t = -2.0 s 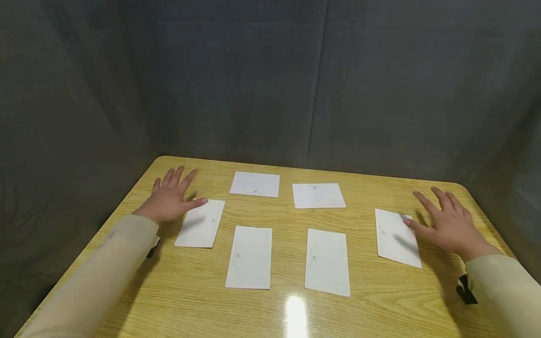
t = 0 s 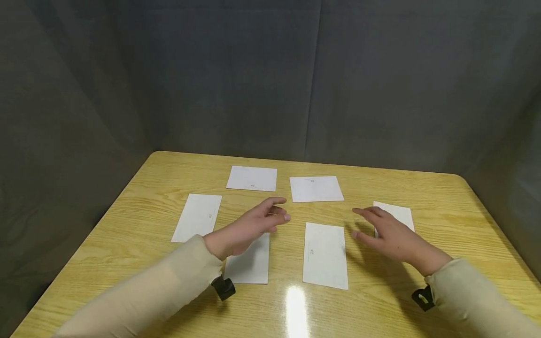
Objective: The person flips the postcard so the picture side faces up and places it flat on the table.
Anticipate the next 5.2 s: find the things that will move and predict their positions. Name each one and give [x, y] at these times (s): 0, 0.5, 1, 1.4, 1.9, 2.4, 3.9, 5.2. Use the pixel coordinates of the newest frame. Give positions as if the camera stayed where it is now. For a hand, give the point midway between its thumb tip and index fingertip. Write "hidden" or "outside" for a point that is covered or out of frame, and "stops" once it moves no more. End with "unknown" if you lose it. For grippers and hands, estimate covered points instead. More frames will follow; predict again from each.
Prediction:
red postcard with white back: [325, 254] [325, 254] [325, 254] [325, 253] [326, 252] [326, 252] [328, 233] [314, 252]
left hand: [288, 206] [299, 232] [303, 254] [305, 252] [307, 251] [307, 252] [302, 250] [287, 221]
right hand: [349, 218] [346, 224] [343, 231] [344, 233] [345, 232] [342, 233] [348, 222] [336, 254]

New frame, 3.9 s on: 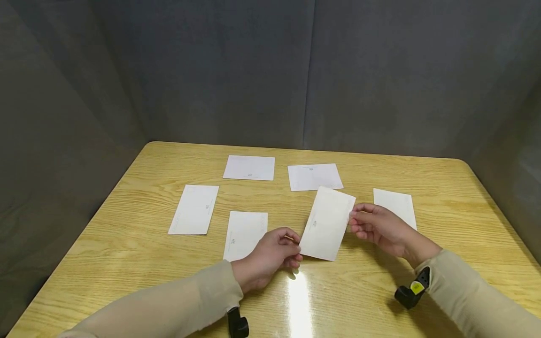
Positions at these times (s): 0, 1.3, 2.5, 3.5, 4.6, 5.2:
red postcard with white back: [326, 223] [312, 243] [321, 250] stops
left hand: [300, 241] [286, 212] [293, 217] [302, 214] [251, 196] [234, 196]
right hand: [347, 212] [335, 244] [339, 251] [342, 253] [304, 243] [280, 254]

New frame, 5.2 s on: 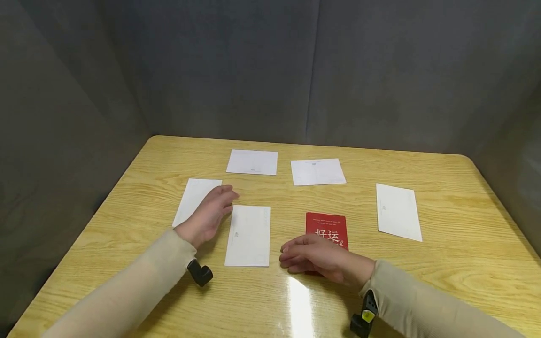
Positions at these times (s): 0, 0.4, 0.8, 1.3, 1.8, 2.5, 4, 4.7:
blue postcard with two large characters: [249, 235] [249, 235] [249, 235] [250, 237] [252, 238] [249, 237] [257, 202] [271, 205]
left hand: [237, 190] [236, 195] [236, 194] [237, 195] [242, 200] [241, 202] [230, 178] [238, 198]
right hand: [283, 248] [279, 247] [277, 244] [274, 243] [274, 242] [274, 244] [289, 221] [305, 206]

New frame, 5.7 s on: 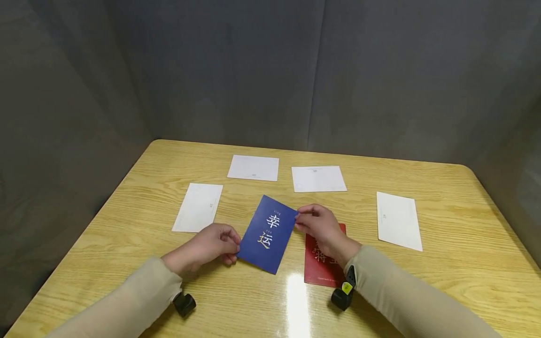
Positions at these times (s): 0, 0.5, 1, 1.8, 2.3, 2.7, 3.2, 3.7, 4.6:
blue postcard with two large characters: [268, 234] [262, 240] [256, 243] [251, 243] stops
left hand: [242, 244] [237, 249] [233, 248] [228, 247] [230, 217] [218, 211] [199, 196] [186, 182] [187, 178]
right hand: [296, 213] [290, 217] [286, 219] [282, 220] [285, 217] [282, 216] [267, 222] [246, 224] [226, 222]

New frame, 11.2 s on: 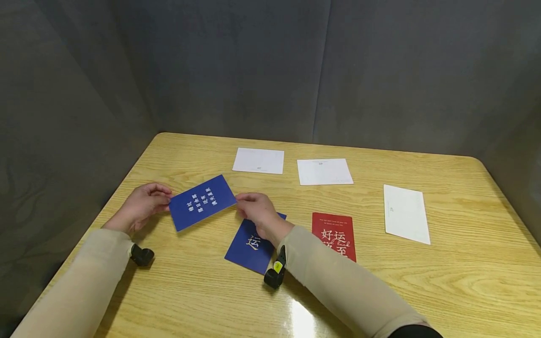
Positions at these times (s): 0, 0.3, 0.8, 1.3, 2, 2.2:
left hand: [178, 194] [178, 195] [178, 195] [184, 196] [193, 181] [201, 174]
right hand: [239, 200] [237, 200] [236, 198] [236, 197] [258, 185] [270, 179]

